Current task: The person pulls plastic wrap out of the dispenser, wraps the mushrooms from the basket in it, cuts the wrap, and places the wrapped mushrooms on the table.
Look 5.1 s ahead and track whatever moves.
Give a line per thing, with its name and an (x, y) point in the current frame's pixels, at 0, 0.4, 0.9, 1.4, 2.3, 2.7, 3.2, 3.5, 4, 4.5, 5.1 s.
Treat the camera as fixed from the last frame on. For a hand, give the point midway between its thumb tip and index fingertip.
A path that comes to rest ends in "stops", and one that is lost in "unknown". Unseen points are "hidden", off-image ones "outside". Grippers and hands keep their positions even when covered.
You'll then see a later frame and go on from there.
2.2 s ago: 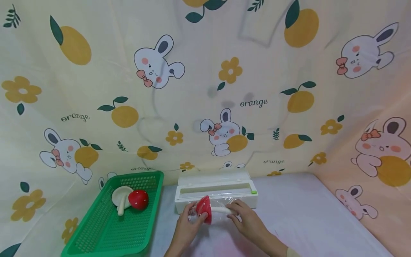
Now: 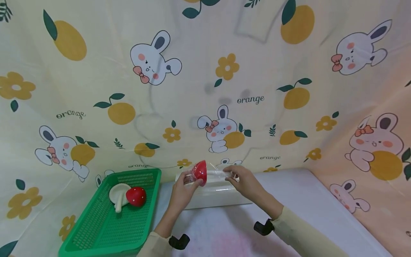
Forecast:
red-capped toy mushroom: (205, 173) (203, 169) (204, 166) (206, 181) (207, 209) (208, 212) (209, 213) (211, 213) (216, 214) (208, 207) (208, 207)
clear plastic wrap sheet: (213, 177) (213, 174) (213, 172) (213, 182) (214, 205) (214, 209) (215, 209) (216, 210) (218, 211) stops
left hand: (201, 175) (200, 170) (200, 168) (200, 182) (204, 213) (205, 215) (205, 216) (206, 216) (209, 203) (215, 188) (223, 182)
right hand: (229, 176) (228, 172) (229, 169) (230, 182) (231, 214) (231, 215) (232, 217) (235, 215) (252, 203) (252, 189) (248, 185)

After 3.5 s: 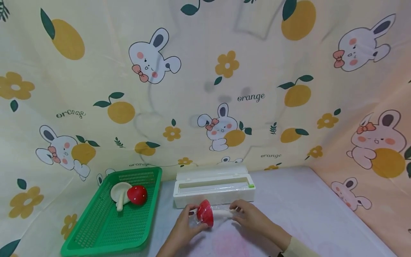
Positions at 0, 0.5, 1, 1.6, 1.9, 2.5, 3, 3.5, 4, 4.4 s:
left hand: (207, 215) (209, 201) (215, 187) (224, 180) (231, 179) (245, 182) (251, 183) (253, 185) stops
right hand: (235, 213) (252, 201) (253, 187) (249, 183) stops

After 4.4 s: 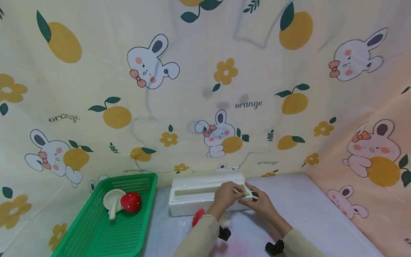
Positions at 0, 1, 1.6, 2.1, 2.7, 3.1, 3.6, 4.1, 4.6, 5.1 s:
red-capped toy mushroom: (199, 216) (199, 216) (199, 216) (199, 216) (199, 216) (199, 216) (199, 216) (199, 216) (199, 216) (205, 227)
clear plastic wrap sheet: (190, 223) (190, 223) (190, 223) (190, 223) (190, 223) (190, 223) (190, 223) (210, 218) (209, 223) (209, 223)
green cutter slider: (247, 193) (233, 195) (208, 197) (179, 200) (176, 201) (173, 200) hidden hidden hidden (172, 200)
left hand: (249, 194) (234, 195) (209, 198) (182, 200) (177, 201) (175, 201) (185, 203) (188, 203) (191, 209) (199, 223)
right hand: (246, 191) (247, 191) (247, 191) (247, 190) (247, 191) (246, 190) (245, 191) (243, 197) (242, 210) (236, 227)

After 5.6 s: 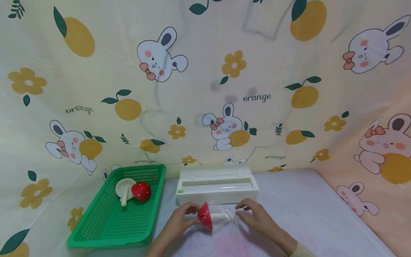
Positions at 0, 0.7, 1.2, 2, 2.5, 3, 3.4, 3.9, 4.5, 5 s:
red-capped toy mushroom: (209, 216) (212, 216) (212, 213) (216, 211) (214, 212) (218, 206) (216, 210) (213, 210) (212, 211) (211, 213)
clear plastic wrap sheet: (217, 216) (215, 217) (214, 214) (218, 212) (216, 212) (220, 207) (218, 210) (216, 211) stops
left hand: (205, 215) (205, 211) (204, 206) (210, 207) (205, 204) stops
right hand: (239, 212) (230, 216) (230, 214) (233, 211) (232, 211) (234, 209) (232, 211) (230, 211) (231, 211) (227, 214)

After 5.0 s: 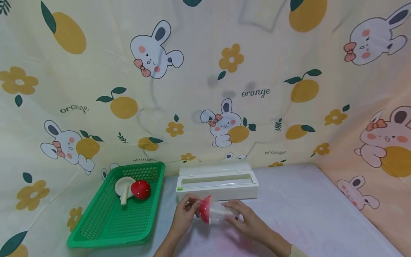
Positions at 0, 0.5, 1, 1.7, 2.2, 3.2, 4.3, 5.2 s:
red-capped toy mushroom: (211, 211) (214, 210) (214, 214) (219, 213) (226, 207) (270, 171) (268, 176) (274, 173)
clear plastic wrap sheet: (215, 211) (217, 211) (218, 215) (221, 214) (226, 207) (271, 174) (269, 179) (276, 176)
left hand: (205, 200) (210, 203) (209, 205) (213, 201) (210, 199) (193, 188) stops
right hand: (227, 212) (229, 213) (229, 214) (235, 216) (244, 210) (279, 183) (280, 183) (249, 182)

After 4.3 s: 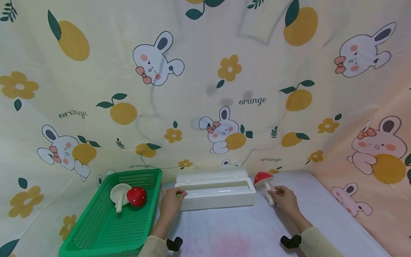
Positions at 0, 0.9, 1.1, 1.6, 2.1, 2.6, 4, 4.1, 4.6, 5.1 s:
clear plastic wrap sheet: (215, 191) (214, 190) (214, 190) (214, 191) (214, 189) (215, 187) (213, 183) (213, 182) (213, 179) (213, 176)
left hand: (190, 193) (190, 193) (190, 193) (190, 194) (190, 192) (192, 188) (187, 178) (187, 177) (187, 172) (186, 166)
right hand: (276, 189) (246, 188) (245, 188) (245, 189) (245, 186) (244, 183) (246, 174) (246, 173) (247, 168) (247, 162)

